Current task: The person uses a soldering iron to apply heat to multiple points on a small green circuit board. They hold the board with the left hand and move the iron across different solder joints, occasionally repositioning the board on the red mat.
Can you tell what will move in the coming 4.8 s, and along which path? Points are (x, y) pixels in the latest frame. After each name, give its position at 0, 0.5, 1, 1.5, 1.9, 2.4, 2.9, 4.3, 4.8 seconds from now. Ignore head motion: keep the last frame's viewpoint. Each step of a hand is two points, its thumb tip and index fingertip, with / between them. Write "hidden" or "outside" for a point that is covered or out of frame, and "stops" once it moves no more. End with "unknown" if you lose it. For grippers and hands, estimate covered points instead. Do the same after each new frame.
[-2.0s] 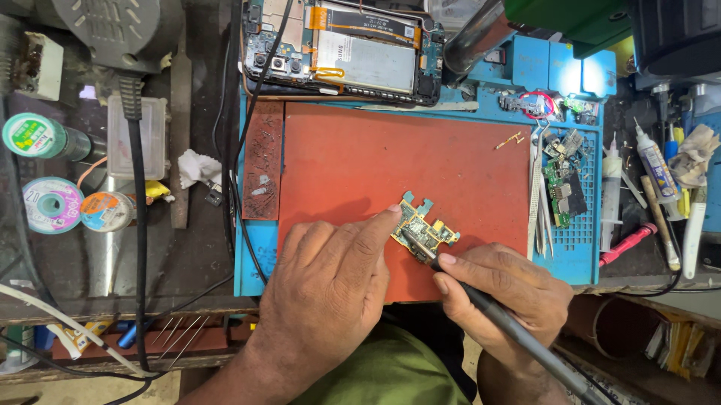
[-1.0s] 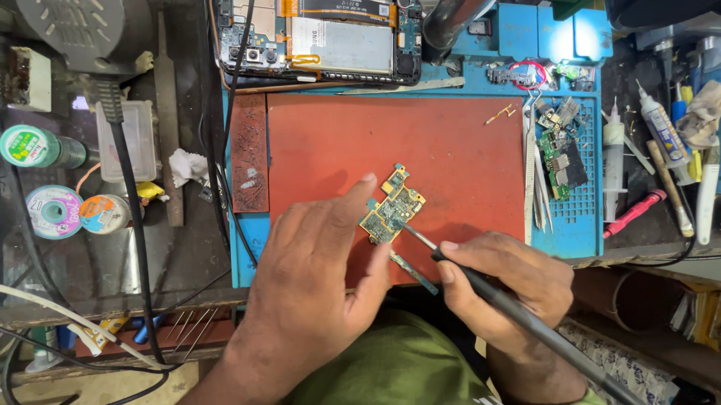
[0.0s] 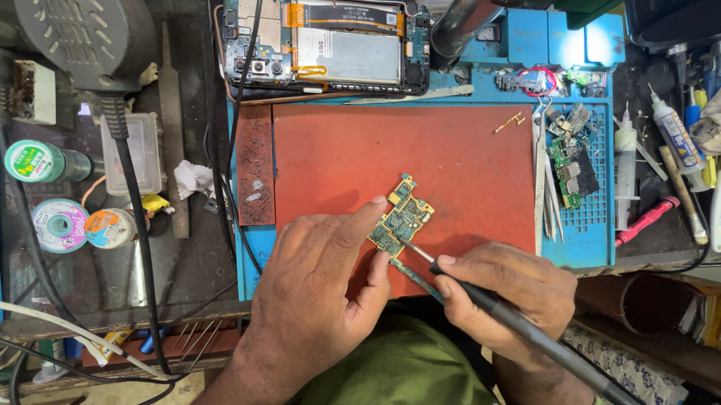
small green circuit board with gold edges and long arm: (400, 223) (401, 218) (403, 217) (404, 216) (404, 216) (406, 217) (404, 216) (370, 235) (364, 232)
black-handled soldering iron: (518, 324) (518, 321) (520, 317) (524, 314) (523, 317) (526, 316) (515, 322) (512, 320) (503, 316)
left hand: (383, 260)/(378, 198) (383, 258)/(388, 227) (386, 256)/(389, 228) (385, 256)/(389, 228) (387, 255)/(391, 226) (388, 256)/(391, 228) (386, 257)/(391, 225) (376, 272)/(352, 186) (373, 269)/(349, 185)
right hand: (437, 275)/(449, 253) (436, 271)/(448, 249) (438, 269)/(450, 247) (444, 267)/(455, 244) (444, 267)/(452, 244) (443, 269)/(457, 247) (438, 273)/(450, 250) (423, 266)/(428, 242) (420, 265)/(426, 244)

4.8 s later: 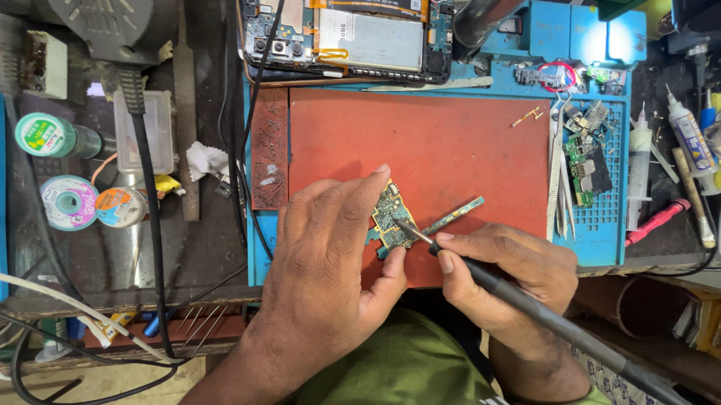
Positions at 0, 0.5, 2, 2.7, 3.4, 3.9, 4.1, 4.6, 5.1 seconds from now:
small green circuit board with gold edges and long arm: (391, 218) (390, 218) (398, 246) (401, 243) stops
black-handled soldering iron: (530, 308) (531, 310) (515, 334) (519, 332) (520, 331) (524, 326) stops
left hand: (397, 257)/(380, 168) (395, 257)/(377, 169) (370, 275)/(406, 171) (374, 273)/(406, 169) (377, 273)/(407, 172) stops
right hand: (443, 255)/(450, 234) (445, 256)/(451, 238) (436, 289)/(450, 266) (443, 285)/(454, 264) stops

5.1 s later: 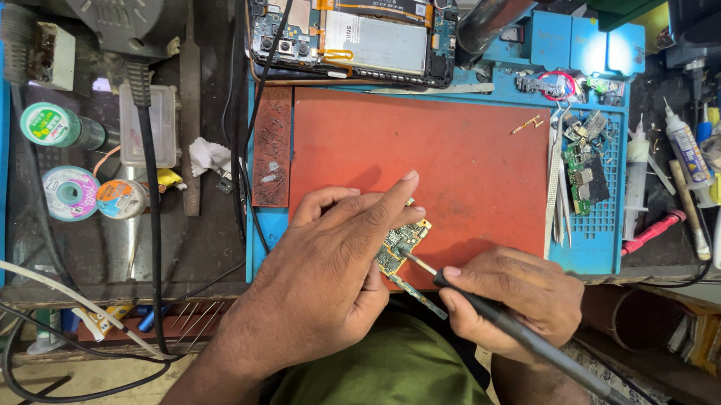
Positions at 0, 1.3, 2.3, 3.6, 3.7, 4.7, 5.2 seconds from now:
small green circuit board with gold edges and long arm: (400, 242) (400, 241) (403, 230) (409, 223) stops
black-handled soldering iron: (520, 333) (519, 333) (548, 335) (519, 325) stops
left hand: (376, 269)/(407, 171) (375, 271)/(405, 172) (410, 272)/(392, 171) stops
right hand: (441, 286)/(452, 264) (442, 283)/(456, 261) (478, 284)/(495, 256) (446, 269)/(460, 248) stops

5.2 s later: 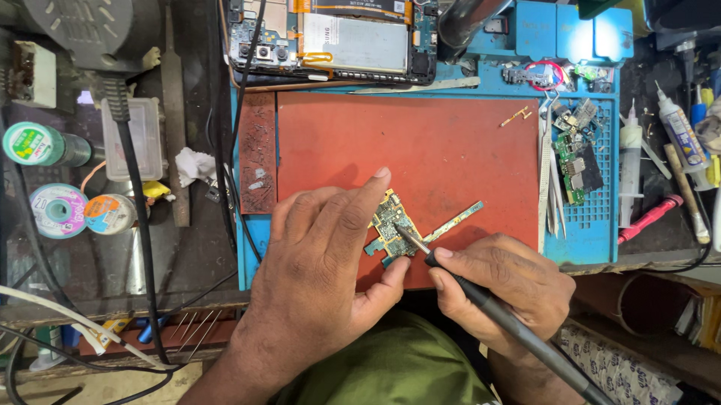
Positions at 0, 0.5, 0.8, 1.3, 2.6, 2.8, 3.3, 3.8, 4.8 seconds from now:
black-handled soldering iron: (507, 321) (509, 320) (511, 319) (507, 321) (506, 322) (510, 323) (545, 327) (512, 323) (502, 319)
left hand: (401, 269)/(378, 171) (403, 267)/(381, 171) (404, 266)/(383, 171) (405, 268)/(383, 171) (401, 266)/(379, 171) (403, 266)/(378, 173) (393, 280)/(386, 181) (394, 272)/(376, 169) (390, 269)/(370, 167)
right hand: (431, 270)/(447, 246) (434, 267)/(446, 250) (435, 267)/(451, 246) (434, 268)/(448, 245) (433, 269)/(446, 250) (435, 269)/(448, 250) (461, 281)/(483, 250) (432, 262)/(444, 248) (425, 262)/(437, 248)

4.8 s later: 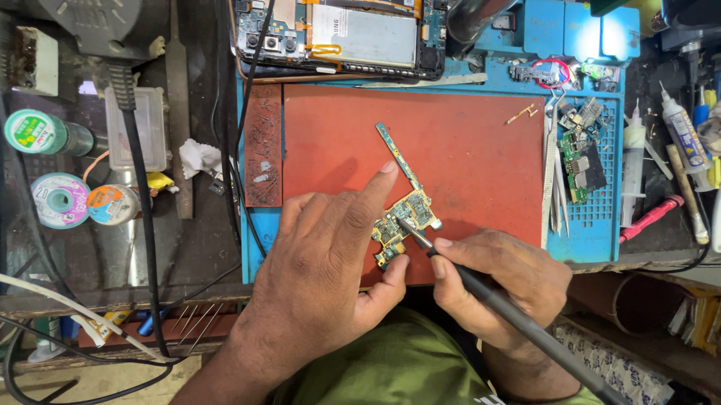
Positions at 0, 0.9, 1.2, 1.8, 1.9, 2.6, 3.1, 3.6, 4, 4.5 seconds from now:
black-handled soldering iron: (514, 315) (509, 316) (506, 317) (499, 317) (501, 314) (504, 315) (512, 314) (512, 308) (506, 307) (498, 309)

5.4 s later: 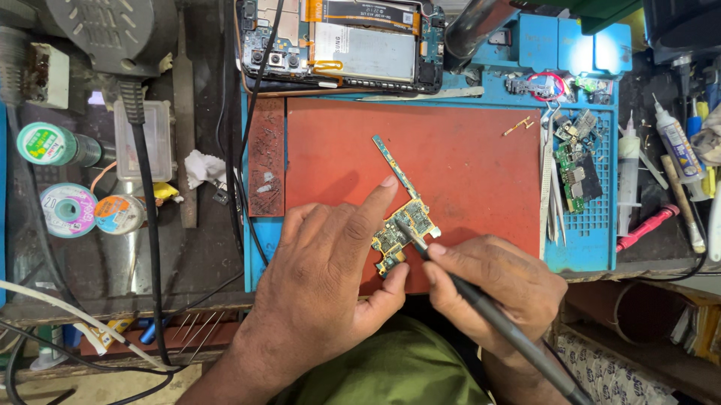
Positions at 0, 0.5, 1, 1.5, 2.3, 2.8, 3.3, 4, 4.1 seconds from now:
small green circuit board with gold edges and long arm: (400, 230) (403, 229) (403, 229) (401, 228) (411, 251) (437, 255) (412, 222) stops
black-handled soldering iron: (496, 320) (505, 316) (501, 315) (501, 313) (576, 346) (552, 372) (514, 326) (509, 315) (503, 318)
left hand: (401, 274)/(387, 180) (403, 274)/(389, 180) (403, 274)/(389, 180) (401, 273)/(387, 179) (402, 315)/(422, 202) (433, 298)/(405, 205) (370, 243)/(364, 194) stops
right hand: (426, 266)/(439, 243) (432, 265)/(444, 239) (433, 265)/(444, 238) (437, 261)/(450, 238) (521, 282)/(538, 255) (482, 314)/(491, 286) (446, 276)/(453, 253) (441, 269)/(448, 246) (438, 270)/(445, 245)

